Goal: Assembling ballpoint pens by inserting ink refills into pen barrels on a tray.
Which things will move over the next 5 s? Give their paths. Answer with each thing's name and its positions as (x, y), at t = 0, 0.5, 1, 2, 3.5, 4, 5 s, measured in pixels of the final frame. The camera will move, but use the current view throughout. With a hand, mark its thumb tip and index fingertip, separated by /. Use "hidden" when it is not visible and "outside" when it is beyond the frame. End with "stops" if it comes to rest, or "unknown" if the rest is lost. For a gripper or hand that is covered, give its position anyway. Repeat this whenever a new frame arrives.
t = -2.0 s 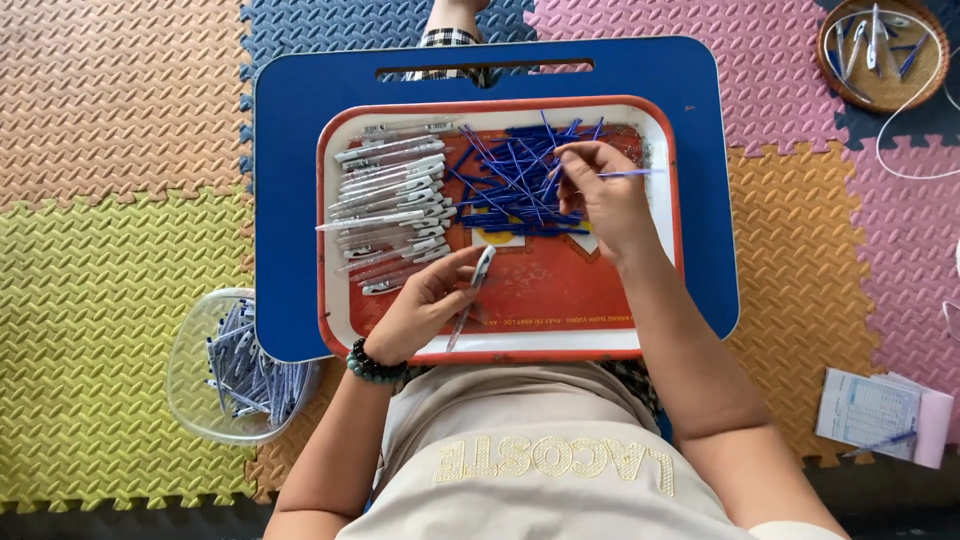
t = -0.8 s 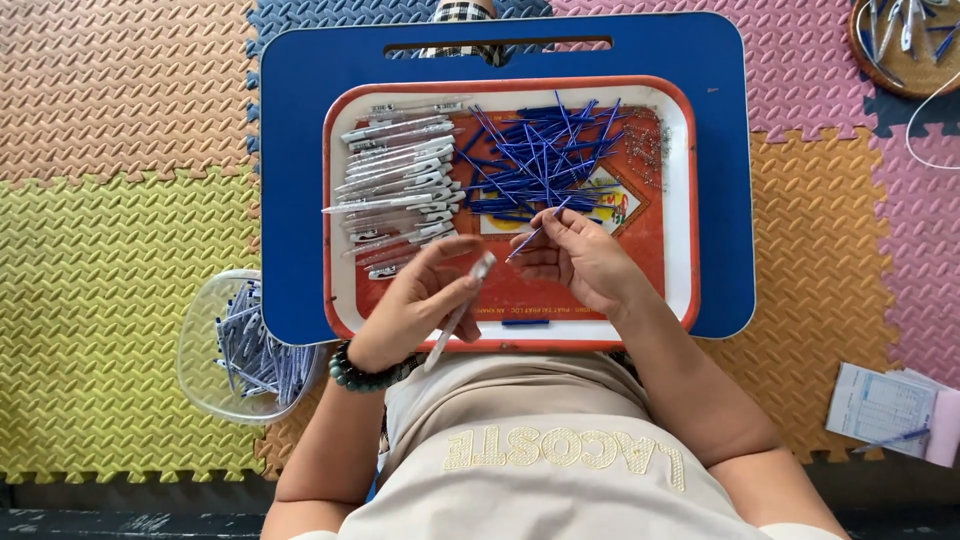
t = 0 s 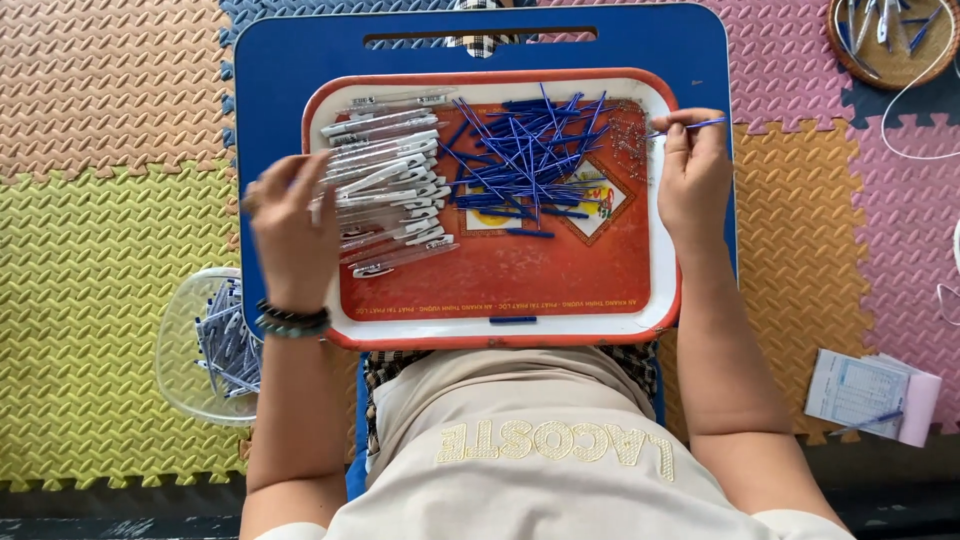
clear pen barrel with white clip: hidden hidden hidden (476, 257) (491, 256) (492, 255) (501, 266)
blue ink refill: (687, 127) (583, 161) (632, 144) (541, 223) (538, 250) (528, 268) (626, 121)
left hand: (327, 186)/(326, 155) (264, 322)/(249, 323) (255, 336)/(247, 338) (468, 254)/(462, 217) (489, 253)/(483, 222) (489, 251)/(484, 222) (500, 267)/(507, 235)
right hand: (677, 124)/(669, 122) (571, 170)/(580, 171) (619, 154)/(622, 146) (510, 235)/(515, 228) (494, 244)/(508, 246) (499, 242)/(507, 251) (574, 103)/(563, 108)

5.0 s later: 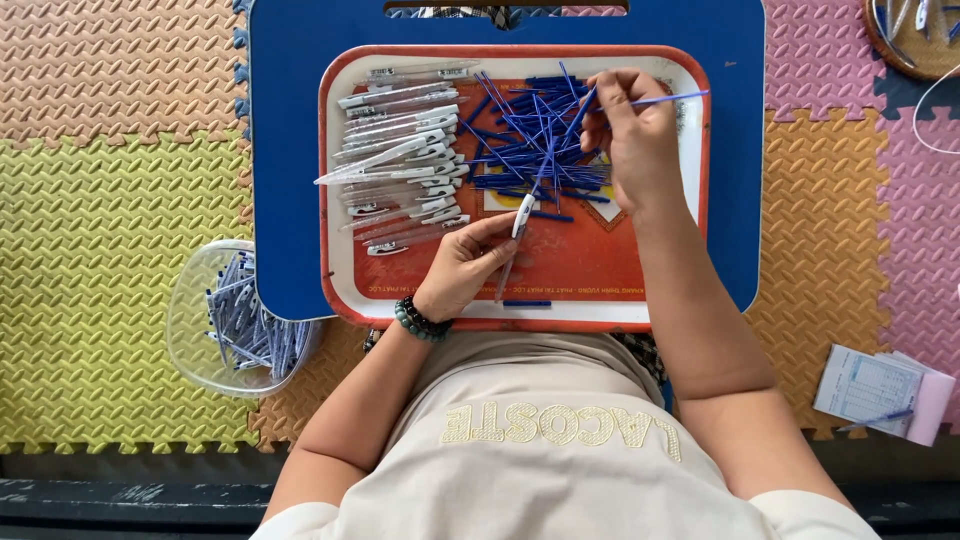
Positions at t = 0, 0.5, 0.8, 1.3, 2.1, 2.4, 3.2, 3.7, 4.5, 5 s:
clear pen barrel with white clip: (513, 247) (508, 247) (495, 268) (471, 256) (398, 140) hidden hidden hidden hidden hidden
clear pen barrel with white clip: hidden hidden hidden hidden hidden hidden hidden hidden (495, 228) (516, 230)
blue ink refill: (542, 168) (527, 162) (544, 175) (525, 207) (699, 121) (523, 308) (522, 264) (522, 238) (586, 197) (579, 211)
short blue pen plunger: (526, 303) (526, 303) (526, 303) (526, 303) (526, 303) (524, 307) (559, 185) hidden hidden hidden
left hand: (513, 248)/(521, 215) (508, 239)/(506, 192) (502, 249)/(505, 203) (481, 233)/(493, 234) (396, 151)/(393, 117) (417, 158)/(410, 105) (266, 291)/(256, 293) (252, 308)/(245, 313) (490, 229)/(490, 192) (514, 227)/(513, 193)
right hand: (603, 78)/(590, 83) (551, 145)/(552, 147) (548, 171)/(538, 180) (532, 199)/(526, 209) (680, 129)/(688, 133) (527, 310)/(521, 297) (552, 192)/(552, 183) (531, 247)/(533, 241) (549, 202)/(550, 194) (530, 218)/(544, 211)

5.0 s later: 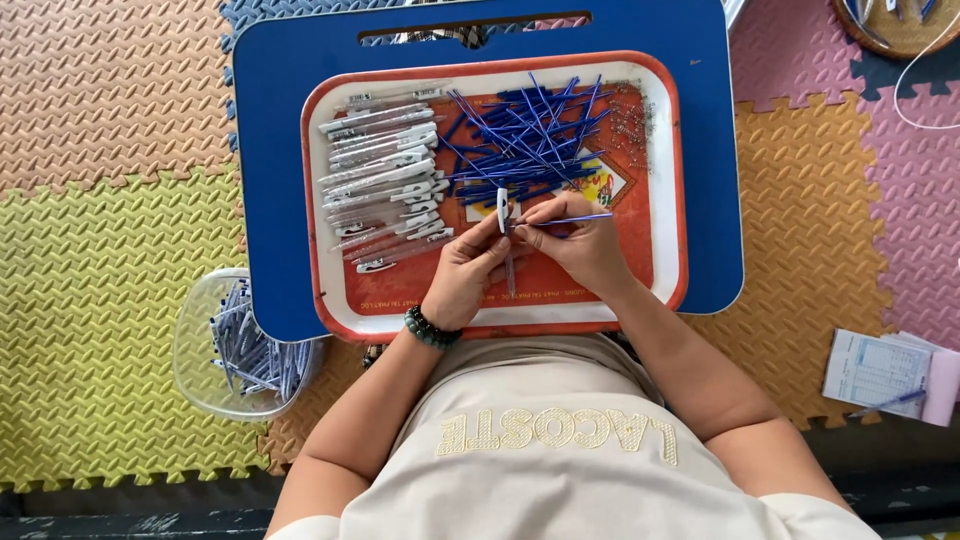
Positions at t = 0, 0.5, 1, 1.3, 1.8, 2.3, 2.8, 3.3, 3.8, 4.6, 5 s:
clear pen barrel with white clip: (507, 243) (509, 244) (511, 243) (510, 246) (521, 250) (517, 252) (513, 259) (490, 273) (469, 308) (362, 180) (362, 180)
blue ink refill: (564, 220) (559, 228) (557, 245) (577, 220) (597, 157) (596, 147) (586, 94) hidden hidden hidden hidden
blue ink refill: hidden hidden hidden hidden hidden hidden hidden hidden (541, 208) (723, 127) (532, 309)
left hand: (504, 241)/(501, 207) (505, 241)/(504, 210) (506, 241)/(500, 209) (509, 243)/(506, 213) (523, 256)/(524, 223) (519, 255)/(519, 223) (512, 259)/(501, 202) (491, 247)/(499, 232) (479, 281)/(488, 255) (191, 264)/(161, 241) (271, 339)/(260, 337)
right hand: (516, 231)/(529, 223) (510, 230)/(522, 226) (510, 233)/(517, 229) (532, 213)/(532, 206) (538, 162)/(538, 170) (525, 177)/(539, 181) (537, 130)/(566, 129) (536, 208)/(499, 235) (555, 196)/(535, 200) (701, 130)/(697, 127) (549, 305)/(555, 295)

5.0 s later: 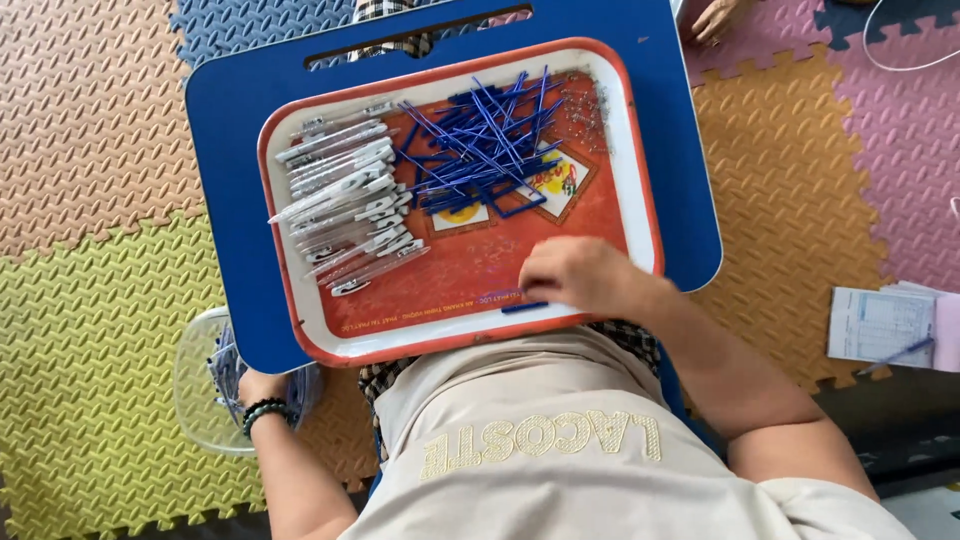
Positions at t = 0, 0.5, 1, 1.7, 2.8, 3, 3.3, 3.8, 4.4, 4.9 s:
clear pen barrel with white clip: hidden hidden (131, 372) (455, 260) (460, 265) (462, 269) (462, 270) (445, 240) (464, 231) (466, 239)
blue ink refill: (510, 294) (502, 266) (492, 209) (488, 205) (487, 212) (488, 216) (487, 213) (496, 191) (517, 193) (512, 212)
short blue pen plunger: hidden hidden (80, 355) (493, 227) (503, 243) (505, 249) (505, 249) (463, 210) (452, 195) (444, 183)
left hand: (278, 359)/(268, 358) (279, 379)/(262, 369) (141, 368)/(131, 355) (472, 259)/(463, 254) (478, 264)/(473, 255) (477, 268)/(473, 254) (479, 269)/(475, 260) (449, 235)/(460, 225) (461, 233)/(454, 190) (464, 244)/(451, 201)
right hand: (527, 288)/(531, 277) (514, 267)/(522, 259) (503, 219)/(502, 212) (501, 220)/(500, 213) (495, 220)/(494, 214) (497, 222)/(494, 212) (496, 219)/(494, 212) (505, 203)/(502, 208) (472, 208)/(478, 202) (462, 218)/(476, 211)

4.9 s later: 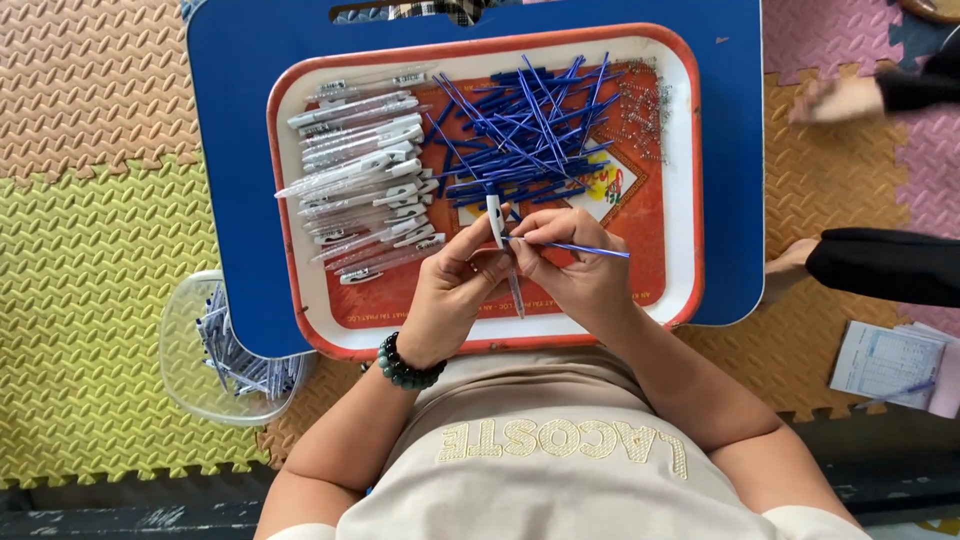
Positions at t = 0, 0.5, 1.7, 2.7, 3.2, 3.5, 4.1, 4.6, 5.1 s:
clear pen barrel with white clip: (506, 255) (501, 258) (503, 293) (475, 301) (491, 336) (494, 354) (436, 338) (196, 338) (313, 285)
blue ink refill: (570, 246) (559, 254) (600, 188) (538, 273) (600, 191) (579, 160) (740, 93) (739, 104) (735, 124)
blue ink refill: hidden hidden hidden (492, 188) (503, 199) (524, 216) (657, 90) (694, 82) (627, 79)
short blue pen plunger: (490, 189) (492, 187) (527, 217) hidden hidden hidden hidden hidden hidden
left hand: (503, 261)/(496, 209) (495, 255)/(484, 207) (489, 288)/(497, 242) (482, 292)/(482, 240) (490, 303)/(488, 243) (494, 320)/(496, 254) (424, 308)/(413, 231) (199, 330)/(185, 299) (313, 255)/(327, 232)
right hand: (511, 243)/(529, 238) (513, 236)/(520, 235) (531, 202)/(530, 205) (559, 253)/(570, 250) (551, 200)/(555, 207) (522, 189)/(530, 211) (654, 80)/(647, 93) (705, 63)/(699, 69) (620, 92)/(623, 74)

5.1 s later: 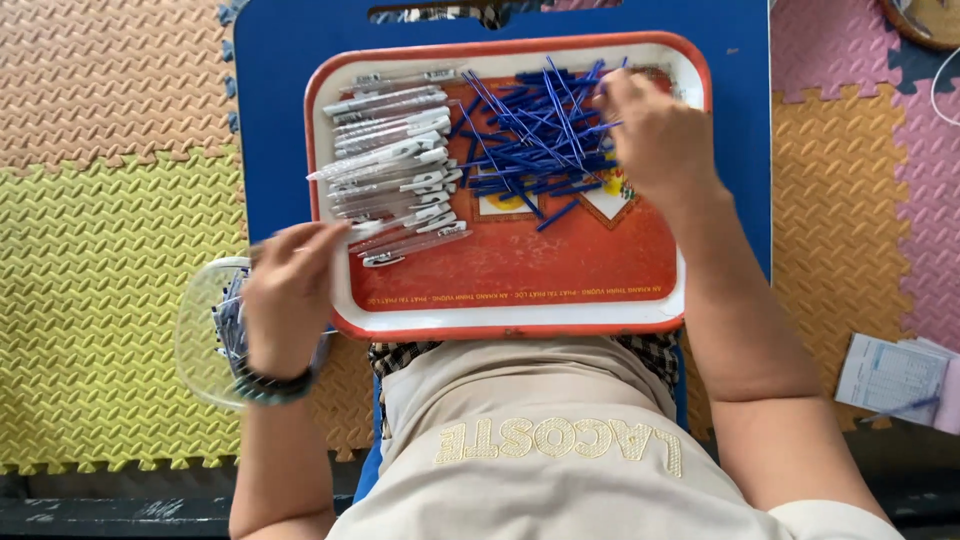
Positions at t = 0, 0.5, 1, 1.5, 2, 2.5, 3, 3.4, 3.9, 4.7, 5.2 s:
clear pen barrel with white clip: (333, 240) (403, 261) stops
clear pen barrel with white clip: hidden hidden hidden (144, 317) (375, 257) (492, 256) (495, 258) (495, 257) (505, 265) stops
blue ink refill: (713, 122) (709, 140) (495, 258) (400, 264) (461, 232) (550, 226) (544, 237) (529, 275) (570, 184) (570, 172) (572, 180)
left hand: (324, 247)/(339, 224) (207, 283)/(202, 274) (269, 331)/(269, 329) (119, 303)/(105, 294) (369, 245)/(354, 215) (486, 253)/(483, 220) (493, 255)/(488, 218) (494, 255)/(487, 217) (500, 262)/(501, 227) stops
right hand: (610, 99)/(612, 83) (677, 107)/(639, 150) (482, 283)/(478, 278) (439, 264)/(433, 265) (477, 235)/(477, 231) (507, 236)/(515, 229) (501, 244)/(510, 237) (497, 241)/(500, 243) (512, 197)/(517, 201) (517, 196)/(527, 201) (517, 199)/(518, 200)

